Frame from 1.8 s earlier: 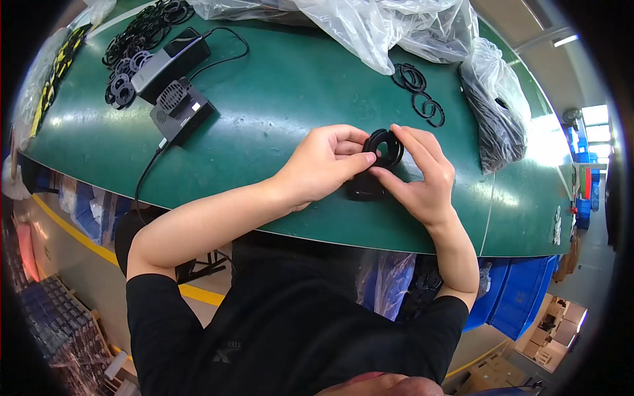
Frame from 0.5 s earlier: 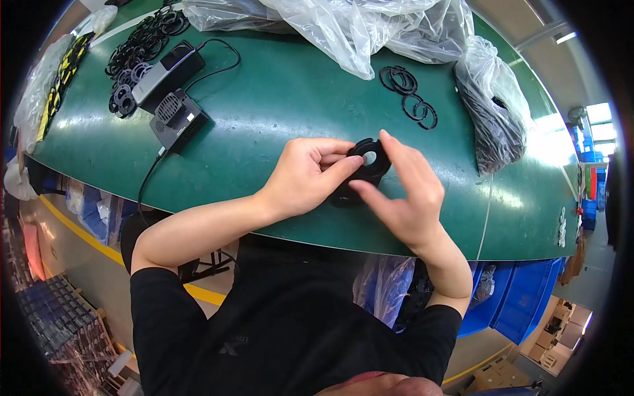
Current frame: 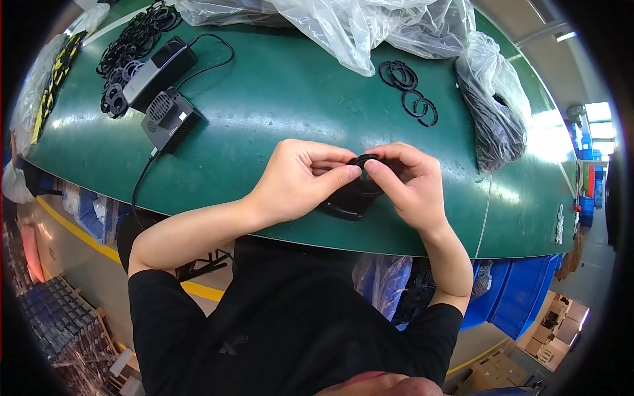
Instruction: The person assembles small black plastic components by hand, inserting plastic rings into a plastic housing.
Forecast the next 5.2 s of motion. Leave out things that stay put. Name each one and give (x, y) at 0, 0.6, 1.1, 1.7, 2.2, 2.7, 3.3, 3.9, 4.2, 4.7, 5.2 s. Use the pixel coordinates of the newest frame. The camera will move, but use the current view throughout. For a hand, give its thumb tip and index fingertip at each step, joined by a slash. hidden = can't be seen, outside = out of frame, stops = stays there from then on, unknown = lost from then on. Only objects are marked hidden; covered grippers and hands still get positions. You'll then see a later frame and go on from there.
black plastic housing with ring: (357, 188) (352, 193) (354, 194) (352, 194) (355, 173) (357, 169) (355, 177) (349, 191) (349, 197) stops
left hand: (351, 169)/(356, 159) (350, 175)/(355, 167) (353, 176)/(354, 172) (352, 168)/(359, 166) (350, 162)/(355, 154) (348, 161)/(358, 151) (348, 165)/(354, 156) (347, 173)/(351, 171) (347, 179)/(354, 172) (350, 178)/(359, 180) (346, 175)/(351, 182)
right hand: (370, 165)/(368, 155) (363, 168)/(359, 160) (364, 167)/(361, 162) (361, 161)/(358, 157) (361, 176)/(378, 136) (364, 171)/(382, 131) (359, 177)/(375, 137) (361, 163)/(356, 161) (356, 168)/(353, 167) (360, 170)/(353, 169) (365, 168)/(355, 165)

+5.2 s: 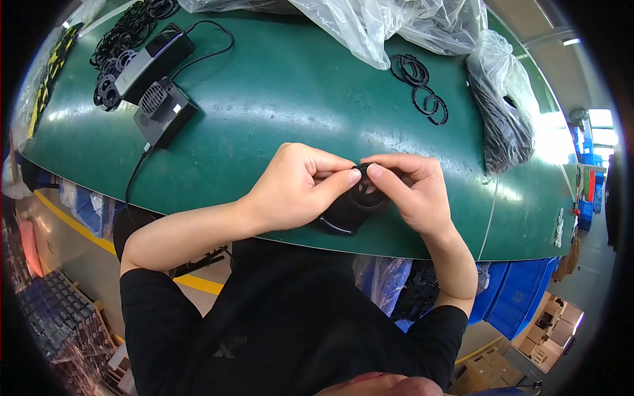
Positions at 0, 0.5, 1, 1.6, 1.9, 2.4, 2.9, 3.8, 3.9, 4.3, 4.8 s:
black plastic housing with ring: (355, 201) (354, 201) (355, 188) (351, 200) (360, 195) (358, 167) (359, 166) (356, 164) (357, 167) (349, 183) (357, 186)
left hand: (352, 175)/(357, 181) (352, 177)/(358, 182) (351, 175)/(356, 163) (354, 176)/(355, 173) (353, 177)/(359, 166) (353, 166)/(361, 150) (352, 171)/(361, 148) (350, 167)/(358, 142) (349, 172)/(357, 141) (351, 170)/(368, 147) (357, 171)/(366, 152)
right hand: (372, 168)/(361, 163) (369, 169)/(358, 164) (373, 177)/(368, 154) (367, 178)/(360, 167) (376, 166)/(365, 157) (369, 172)/(385, 129) (378, 171)/(387, 157) (371, 168)/(389, 114) (373, 165)/(377, 127) (369, 179)/(362, 164) (373, 171)/(375, 159)

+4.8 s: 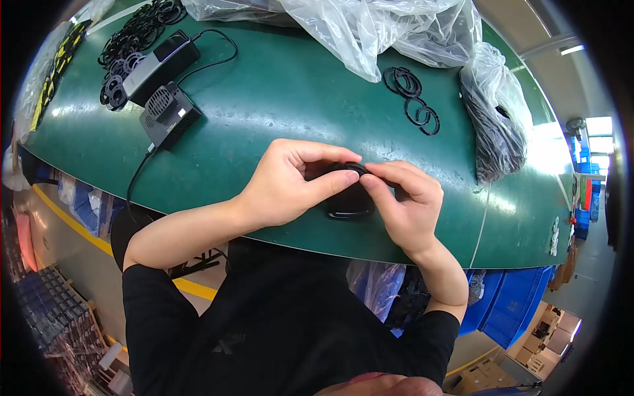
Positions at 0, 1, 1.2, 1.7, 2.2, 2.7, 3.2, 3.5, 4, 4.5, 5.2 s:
black plastic housing with ring: (350, 192) (349, 203) (349, 206) (355, 187) (353, 191) (362, 192) (361, 201) (358, 203) (356, 208) stops
left hand: (349, 178)/(359, 160) (344, 178)/(353, 172) (345, 177)/(355, 173) (348, 190)/(359, 170) (351, 199)/(362, 175) (349, 190)/(361, 169) (349, 183)/(362, 173) (345, 181)/(356, 175) (342, 183)/(352, 179) stops
right hand: (365, 179)/(367, 167) (360, 183)/(357, 176) (358, 181)/(357, 175) (372, 165)/(376, 151) (374, 186)/(382, 166) (381, 176)/(383, 152) (372, 187)/(367, 175) (366, 189)/(361, 179) (362, 188)/(359, 183) (356, 186)/(353, 181) (356, 186)/(353, 183)

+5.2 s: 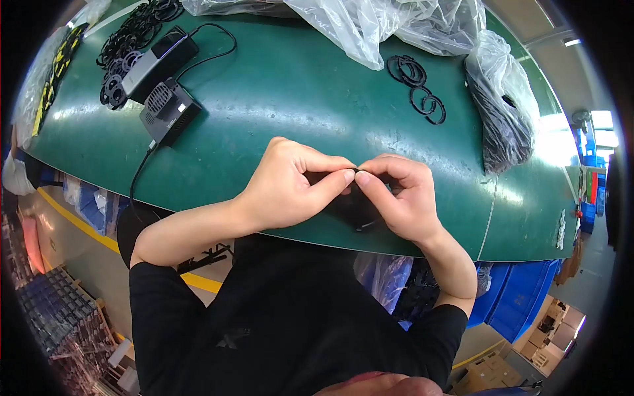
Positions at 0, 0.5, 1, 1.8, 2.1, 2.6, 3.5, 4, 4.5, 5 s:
black plastic housing with ring: (357, 200) (361, 201) (360, 174) (362, 172) (365, 174) (361, 184) (356, 187) (358, 187) (354, 190) (355, 195)
left hand: (346, 175)/(356, 172) (348, 173)/(359, 168) (350, 186)/(362, 157) (358, 181)/(368, 150) (355, 178)/(366, 151) (352, 164)/(362, 150) (345, 168)/(351, 162) (345, 164)/(356, 159) (345, 167)/(353, 161) (343, 168)/(352, 167)
right hand: (361, 177)/(358, 174) (365, 171)/(360, 169) (373, 158)/(380, 140) (377, 159)/(386, 130) (384, 150)/(375, 138) (371, 164)/(368, 151) (365, 170)/(362, 163) (366, 169)/(363, 160) (362, 171)/(359, 165) (360, 170)/(354, 167)

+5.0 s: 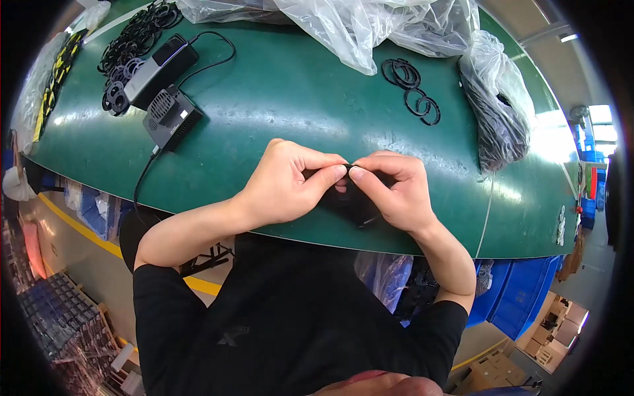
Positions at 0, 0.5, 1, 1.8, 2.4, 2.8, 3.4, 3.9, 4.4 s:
black plastic housing with ring: (352, 197) (351, 197) (356, 194) (352, 179) (353, 179) (359, 183) (359, 202) (355, 197) (352, 202)
left hand: (340, 171)/(348, 170) (340, 169)/(347, 170) (346, 167)/(358, 162) (348, 188)/(353, 167) (356, 188)/(360, 166) (350, 178)/(359, 159) (347, 176)/(359, 169) (341, 176)/(349, 171) (341, 180)/(348, 178)
right hand: (356, 172)/(351, 169) (354, 172)/(349, 172) (362, 164)/(355, 165) (364, 177)/(373, 159) (372, 178)/(380, 158) (374, 170)/(381, 151) (368, 180)/(366, 172) (360, 182)/(359, 172) (357, 183)/(353, 178)

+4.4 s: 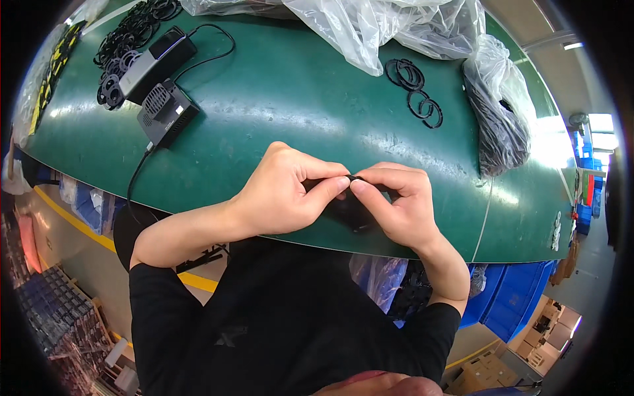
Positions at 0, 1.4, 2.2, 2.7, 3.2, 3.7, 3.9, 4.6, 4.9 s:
black plastic housing with ring: (352, 204) (357, 202) (361, 210) (357, 215) (362, 205) (357, 189) (356, 187) (361, 183) (358, 181)
left hand: (341, 181)/(348, 179) (345, 174)/(353, 174) (357, 196)/(368, 169) (352, 199)/(362, 179) (350, 194)/(364, 165) (344, 178)/(356, 159) (342, 174)/(352, 158) (322, 148)/(336, 102) (126, 273)/(97, 204)
right hand: (357, 185)/(354, 179) (360, 174)/(354, 176) (362, 185)/(360, 177) (355, 192)/(355, 186) (364, 179)/(360, 175) (369, 177)/(367, 164) (368, 177)/(366, 165) (372, 166)/(373, 158) (368, 164)/(366, 157)

